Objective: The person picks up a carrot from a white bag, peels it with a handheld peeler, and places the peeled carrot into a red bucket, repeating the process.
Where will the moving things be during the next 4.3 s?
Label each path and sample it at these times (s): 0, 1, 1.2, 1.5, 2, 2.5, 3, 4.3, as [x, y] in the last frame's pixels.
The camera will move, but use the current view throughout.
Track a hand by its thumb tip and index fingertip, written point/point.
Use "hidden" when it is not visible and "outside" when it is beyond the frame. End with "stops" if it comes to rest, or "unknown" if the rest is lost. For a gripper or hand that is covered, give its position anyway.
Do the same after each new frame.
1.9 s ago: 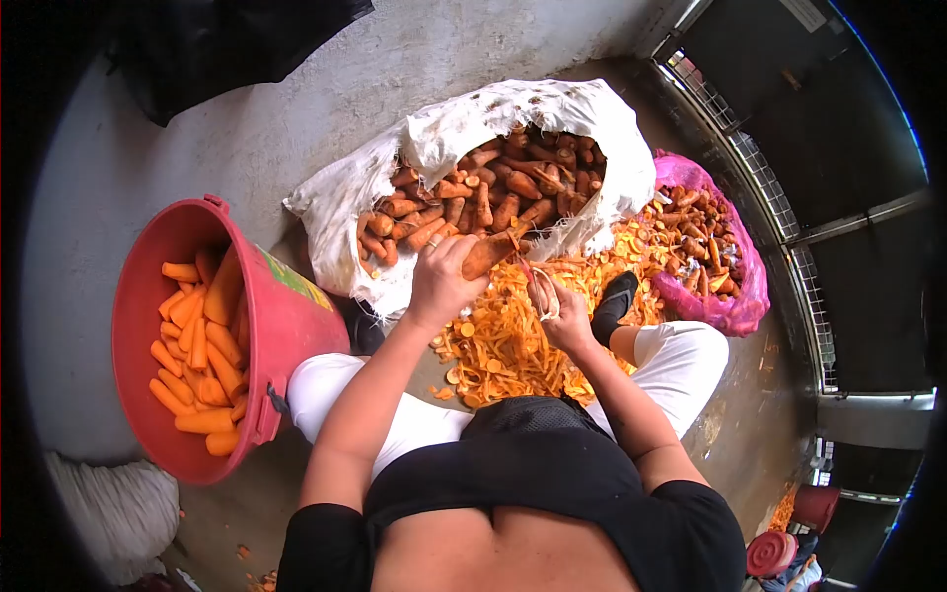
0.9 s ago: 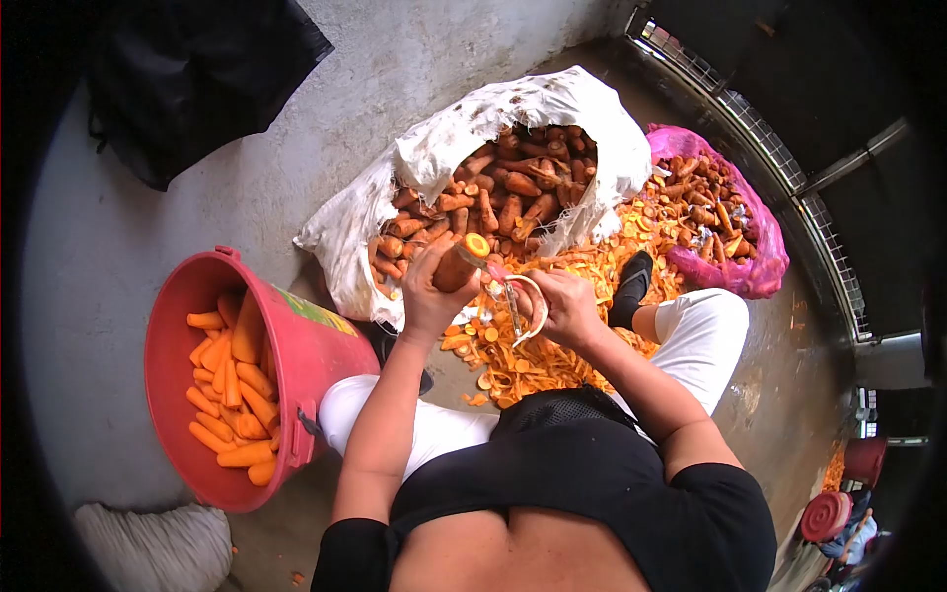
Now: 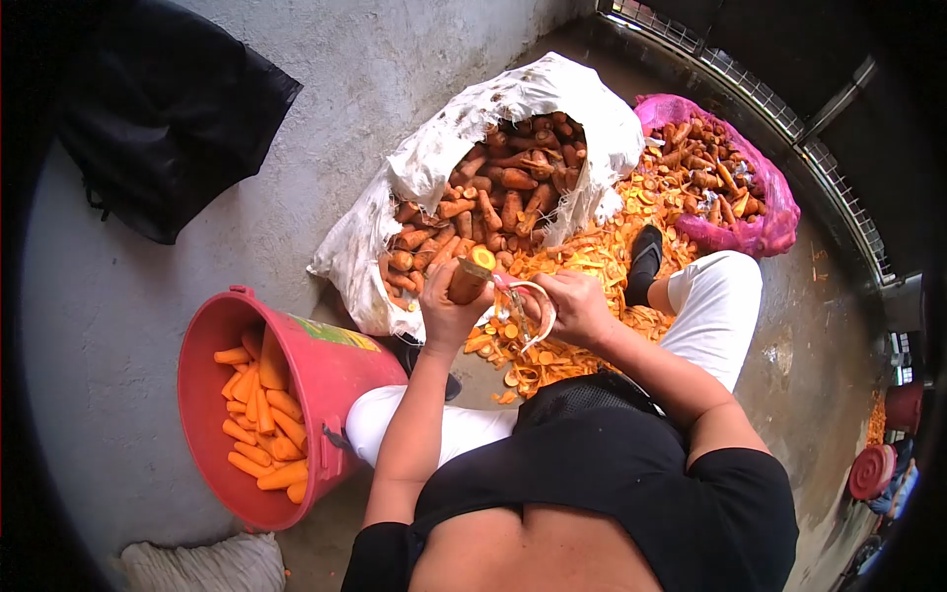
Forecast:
large carrot: [471, 275] [449, 280] [448, 273] [453, 280] [456, 280] [467, 275] [478, 286] [484, 289]
red-handled knife: [503, 283] [590, 258] [581, 261] [591, 268] [547, 276] [512, 260] [509, 251] [504, 279]
loop-shaped vegetable peeler: [534, 312] [597, 268] [584, 268] [593, 274] [557, 287] [528, 267] [532, 265] [532, 301]
left hand: [486, 288]/[468, 265] [475, 288]/[453, 257] [436, 262]/[447, 244] [429, 261]/[465, 254] [431, 264]/[456, 260] [422, 267]/[457, 248] [459, 276]/[485, 266] [462, 268]/[489, 266]
right hand: [525, 302]/[535, 294] [590, 264]/[596, 266] [577, 271]/[586, 267] [592, 281]/[599, 277] [546, 283]/[548, 271] [502, 271]/[503, 257] [514, 271]/[513, 246] [528, 292]/[549, 286]

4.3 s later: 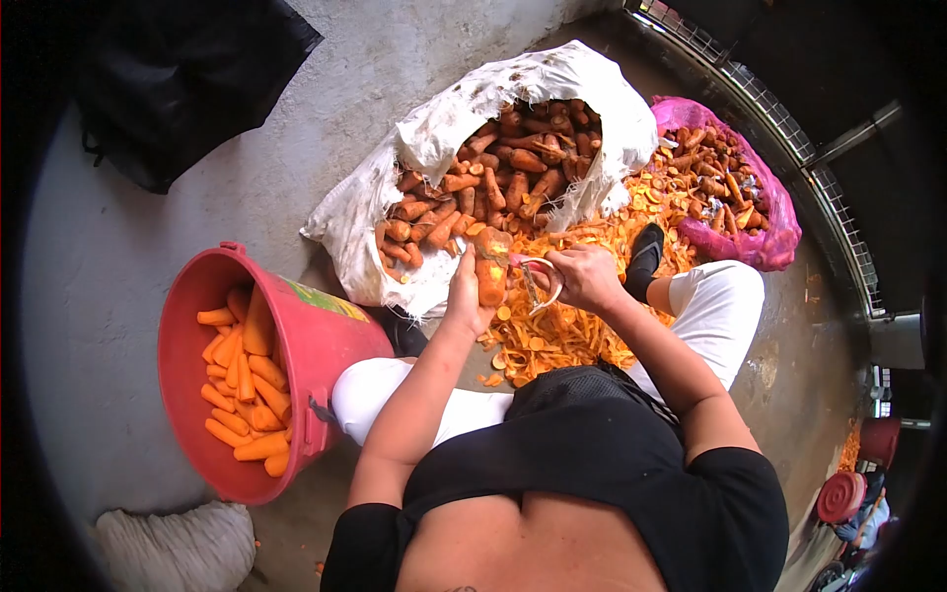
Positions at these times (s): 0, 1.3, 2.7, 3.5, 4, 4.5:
red-handled knife: [515, 259] [535, 246] [580, 259] [502, 271] [506, 271] [517, 272]
loop-shaped vegetable peeler: [542, 284] [548, 253] [589, 268] [530, 295] [533, 295] [553, 294]
left hand: [471, 243]/[499, 244] [441, 243]/[478, 230] [471, 236]/[495, 233] [461, 240]/[487, 243] [460, 240]/[484, 238] [469, 244]/[497, 247]
right hand: [538, 275]/[560, 271] [530, 255]/[531, 271] [583, 272]/[590, 276] [519, 289]/[527, 283] [523, 288]/[532, 281] [538, 290]/[538, 281]

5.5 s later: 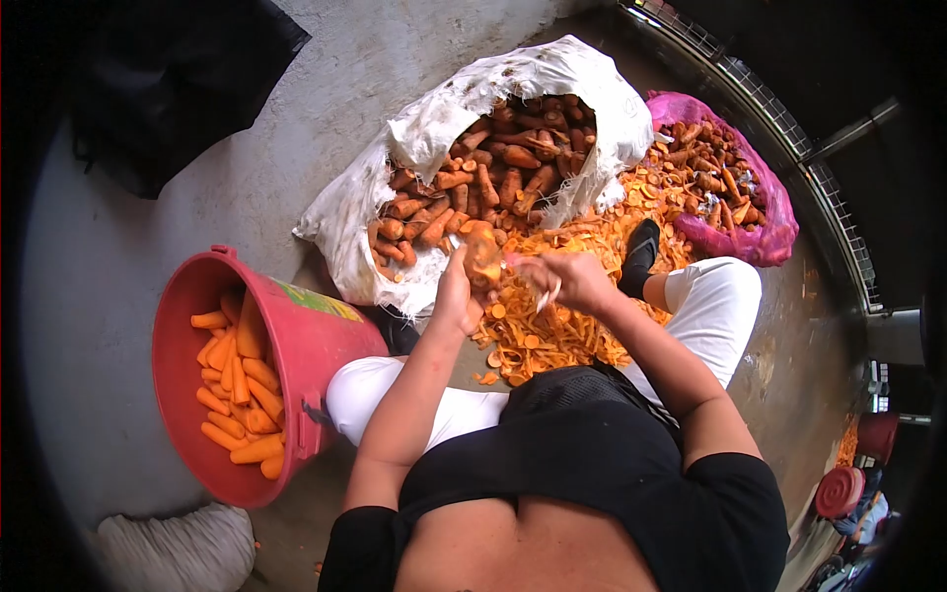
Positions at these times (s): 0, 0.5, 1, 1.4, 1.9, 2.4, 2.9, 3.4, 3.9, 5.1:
red-handled knife: [513, 262] [515, 271] [505, 278] [546, 230] [572, 231] [504, 268] [538, 226] [538, 252] [518, 257] [585, 235]
loop-shaped vegetable peeler: [545, 284] [552, 292] [539, 296] [568, 250] [592, 226] [539, 283] [563, 248] [568, 266] [548, 276] [597, 224]
left hand: [461, 242]/[491, 247] [470, 244]/[497, 245] [464, 246]/[490, 244] [479, 251]/[508, 258] [464, 237]/[490, 240] [463, 238]/[492, 242] [480, 248]/[511, 261] [467, 238]/[495, 244] stops
right hand: [528, 280]/[541, 270] [534, 292]/[536, 282] [526, 294]/[538, 288] [557, 247]/[566, 249] [583, 220]/[556, 229] [526, 286]/[532, 277] [549, 243]/[558, 235] [547, 261]/[543, 253] [536, 271]/[549, 266] [586, 212]/[576, 224]

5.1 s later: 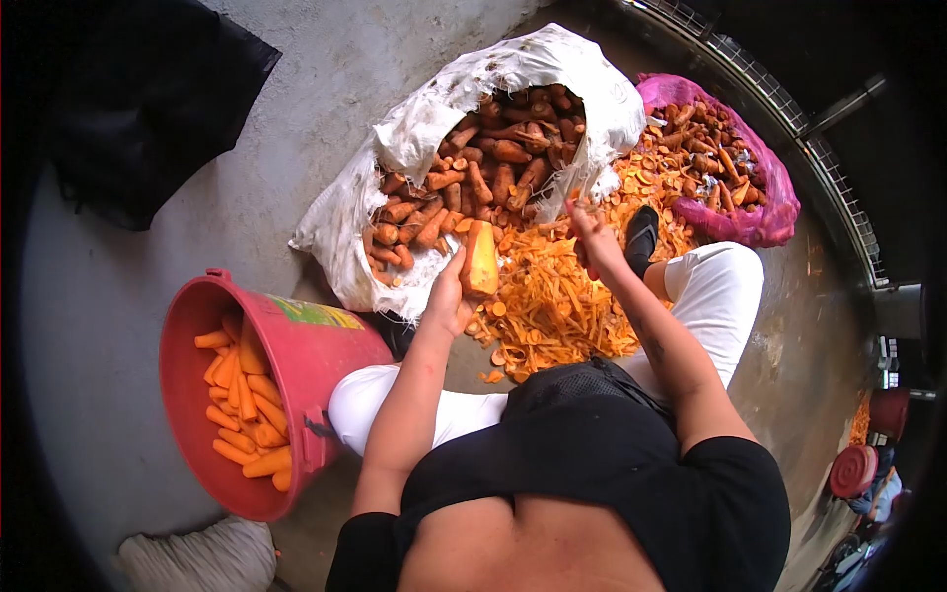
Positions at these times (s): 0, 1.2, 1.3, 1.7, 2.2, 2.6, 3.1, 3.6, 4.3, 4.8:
large carrot: [479, 259] [469, 242] [468, 244] [460, 244] [450, 244] [461, 249] [463, 262] [471, 271] [478, 280] [470, 274]
red-handled knife: [577, 229] [525, 250] [504, 258] [499, 270] [578, 242] [583, 246] hidden hidden [524, 279] [524, 279]
loop-shaped vegetable peeler: [589, 218] [550, 274] [531, 279] [527, 289] [586, 249] [588, 231] [519, 258] [485, 288] [538, 205] [483, 287]
left hand: [461, 246]/[487, 247] [447, 233]/[469, 223] [445, 235]/[468, 224] [436, 241]/[453, 225] [425, 236]/[448, 217] [441, 233]/[469, 230] [448, 245]/[469, 240] [456, 254]/[478, 253] [463, 260]/[494, 264] [459, 264]/[478, 257]
right hand: [577, 207]/[568, 219] [531, 267]/[527, 257] [517, 280]/[522, 273] [515, 289]/[520, 285] [579, 248]/[584, 249] [595, 240]/[604, 234] [522, 231]/[527, 239] [482, 249]/[504, 262] [543, 171]/[562, 188] [477, 249]/[500, 262]

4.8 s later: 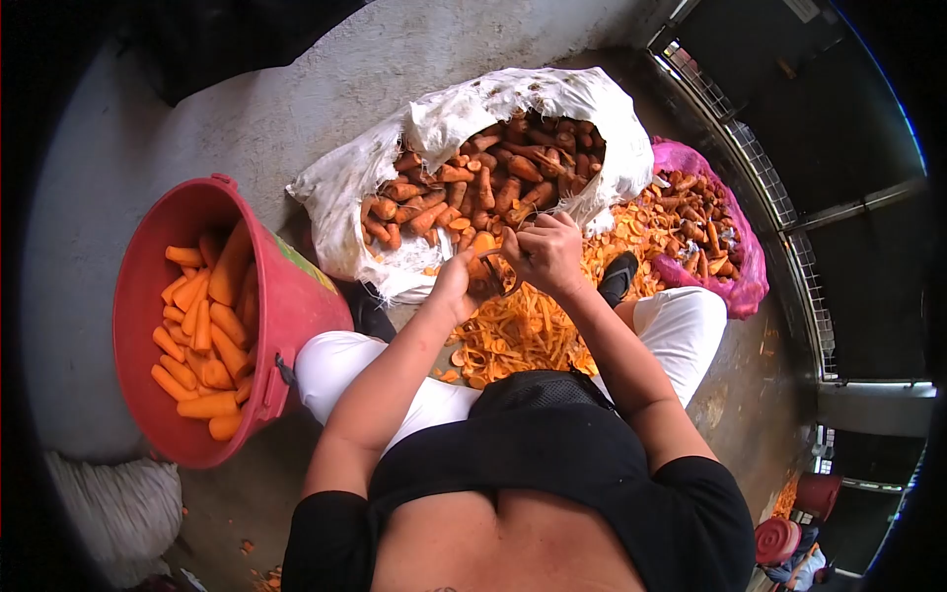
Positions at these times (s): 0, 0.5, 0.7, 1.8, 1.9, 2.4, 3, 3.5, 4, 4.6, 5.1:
loop-shaped vegetable peeler: [503, 269] [501, 265] [530, 224] [528, 222] [541, 207] [488, 264] [535, 201] [485, 266] [537, 205] [492, 271] [540, 209]
left hand: [476, 247]/[494, 246] [480, 232]/[496, 239] [486, 239]/[509, 248] [478, 235]/[501, 239] [473, 228]/[500, 234] [465, 228]/[482, 235] [472, 224]/[500, 236] [463, 233]/[481, 238] [480, 233]/[505, 241] [467, 237]/[485, 241] [477, 227]/[503, 238]
right hand: [509, 233]/[525, 251] [504, 222]/[519, 241] [538, 190]/[546, 207] [535, 182]/[547, 201] [554, 170]/[559, 188] [485, 223]/[505, 239] [551, 170]/[561, 190] [485, 223]/[509, 245] [547, 170]/[558, 190] [496, 231]/[513, 248] [558, 176]/[563, 199]

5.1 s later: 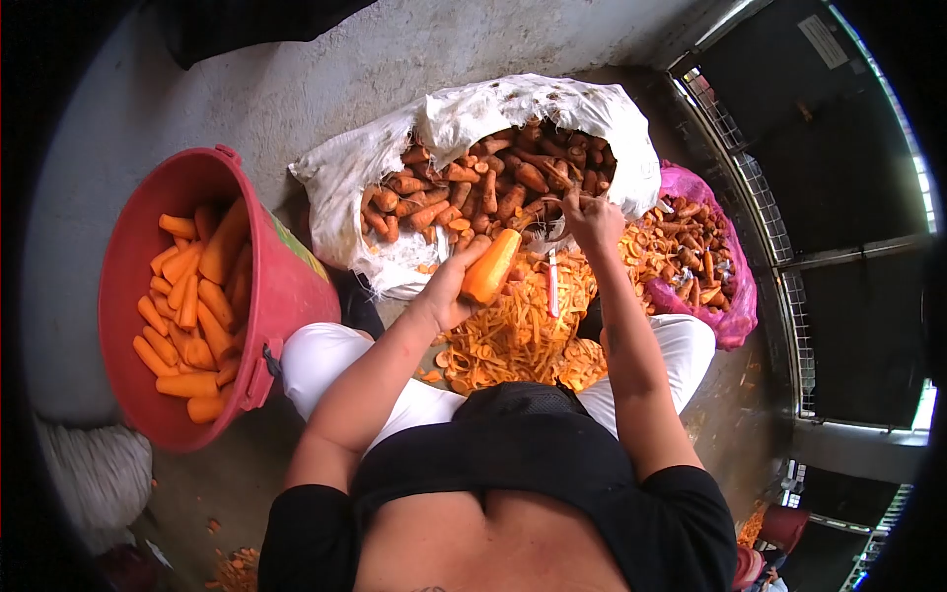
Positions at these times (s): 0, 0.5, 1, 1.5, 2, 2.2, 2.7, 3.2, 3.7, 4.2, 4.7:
loop-shaped vegetable peeler: [547, 223] [493, 284] [548, 227] [498, 287] [542, 237] [510, 279] [511, 239] [520, 267] [515, 250] [520, 267] [553, 227]
right hand: [571, 193]/[571, 217] [503, 247]/[521, 268] [563, 200]/[562, 220] [508, 244]/[518, 263] [559, 210]/[556, 229] [518, 239]/[525, 259] [518, 213]/[515, 229] [533, 229]/[536, 249] [525, 212]/[528, 235] [527, 228]/[529, 247] [574, 191]/[576, 207]

